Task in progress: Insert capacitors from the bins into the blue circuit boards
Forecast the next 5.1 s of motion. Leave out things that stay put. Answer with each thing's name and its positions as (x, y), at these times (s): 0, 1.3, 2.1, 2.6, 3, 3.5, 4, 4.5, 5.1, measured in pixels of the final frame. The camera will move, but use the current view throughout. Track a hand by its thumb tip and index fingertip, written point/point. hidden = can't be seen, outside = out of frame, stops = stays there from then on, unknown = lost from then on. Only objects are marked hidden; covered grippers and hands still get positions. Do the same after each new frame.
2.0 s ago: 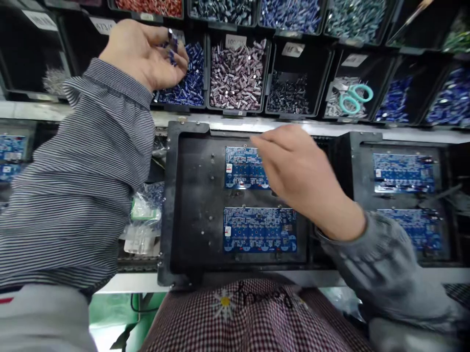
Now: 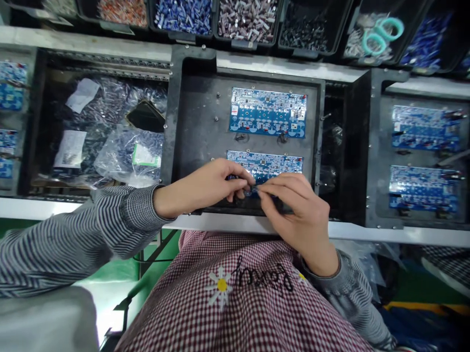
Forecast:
handful of blue capacitors: (250, 188) (264, 185) hidden hidden (238, 123) (219, 134) stops
left hand: (249, 186)/(255, 193) (269, 183)/(266, 192) (270, 181)/(273, 187) (250, 146)/(260, 148) (239, 123)/(244, 130) (237, 116)/(239, 123) (239, 119)/(241, 127) (243, 116)/(247, 127) (242, 117)/(245, 126)
right hand: (263, 196)/(256, 191) (277, 194)/(269, 189) (294, 193)/(289, 196) (264, 125)/(260, 133) (252, 115)/(252, 125) (253, 116)/(252, 125) (252, 115)/(250, 123) (251, 115)/(246, 124) (249, 116)/(241, 120)

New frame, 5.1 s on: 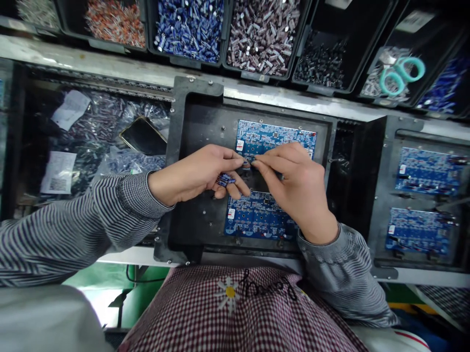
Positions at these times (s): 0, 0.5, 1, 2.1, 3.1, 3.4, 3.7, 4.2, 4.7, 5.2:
handful of blue capacitors: (225, 180) (238, 170) (257, 165) hidden hidden hidden hidden hidden hidden hidden
small bunch of brown capacitors: hidden hidden hidden outside (304, 129) (303, 125) (302, 129) (307, 129) hidden hidden
left hand: (251, 164)/(253, 172) (262, 182)/(259, 182) (272, 173)/(281, 169) outside (301, 132)/(312, 132) (301, 131)/(304, 135) (302, 133)/(308, 139) (305, 134)/(304, 141) (308, 154)/(325, 152) (313, 183)/(308, 183)
right hand: (258, 166)/(250, 166) (284, 166)/(278, 168) (283, 178)/(274, 172) (311, 164)/(302, 167) (319, 134)/(311, 134) (315, 131)/(303, 134) (318, 134)/(303, 131) (317, 129)/(310, 138) (321, 182)/(315, 180) (301, 206)/(300, 210)

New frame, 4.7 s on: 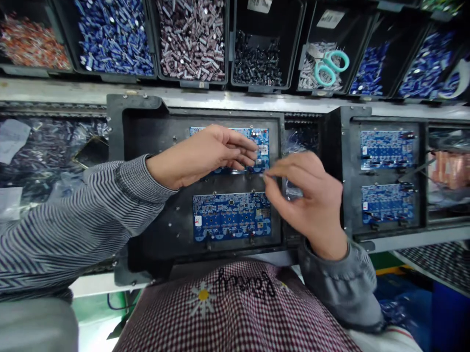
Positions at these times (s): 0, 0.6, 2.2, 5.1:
left hand: (250, 157)/(265, 153) (255, 184)/(253, 185) (312, 14)/(292, 16) unknown
right hand: (265, 181)/(259, 180) (259, 205)/(259, 210) (305, 203)/(297, 202) (306, 120)/(299, 132)

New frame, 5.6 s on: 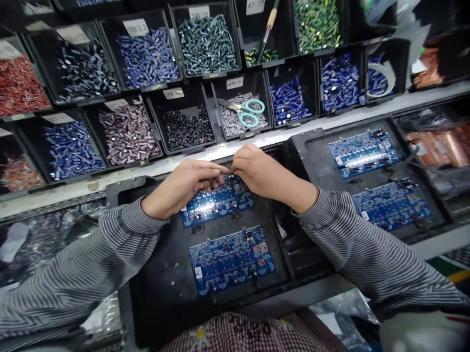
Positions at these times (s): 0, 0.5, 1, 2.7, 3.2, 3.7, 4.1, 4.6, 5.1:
small bunch of dark capacitors: hidden hidden hidden (99, 74) (147, 134) (198, 198) (240, 251) (257, 267) (249, 279)
left hand: (224, 173)/(233, 173) (226, 180)/(229, 175) (227, 180)/(229, 180) (110, 78)/(99, 63) unknown
right hand: (238, 169)/(234, 178) (239, 168)/(236, 177) (234, 172)/(232, 181) (251, 230)/(243, 227) (258, 236)/(251, 236) (259, 239)/(251, 237) (259, 241)/(248, 238) (266, 265)/(262, 266) (267, 248)/(266, 253)

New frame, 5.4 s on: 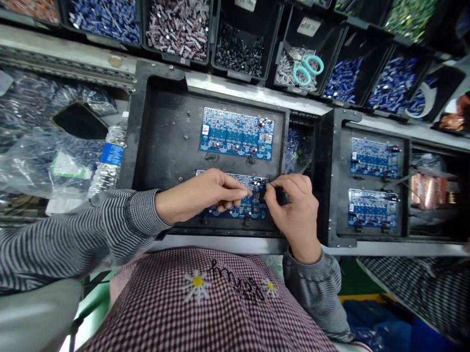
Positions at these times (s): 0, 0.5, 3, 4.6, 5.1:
left hand: (250, 196)/(254, 203) (243, 196)/(250, 198) outside/(240, 20) unknown
right hand: (271, 189)/(269, 192) (268, 188)/(268, 192) (272, 123)/(268, 119) (201, 131)/(195, 134) (77, 226)/(96, 215)

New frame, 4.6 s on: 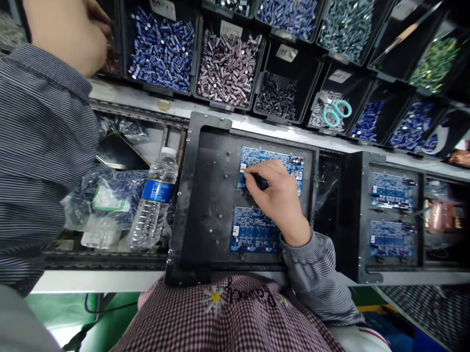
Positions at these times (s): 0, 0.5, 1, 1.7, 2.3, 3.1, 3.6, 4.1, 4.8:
black tray with two blue circuit boards: (246, 203) (251, 205) (293, 213) (360, 221) stops
black tray with two blue circuit boards and gray strap: hidden hidden (32, 213) (15, 210) (206, 203) stops
right hand: (250, 176)/(242, 176) (156, 284)/(162, 265) (207, 273)/(214, 270) (256, 257)/(258, 236) (256, 238)/(257, 219) (271, 219)/(265, 205) (226, 229)/(223, 223) (203, 213)/(197, 216) (200, 216)/(194, 217)

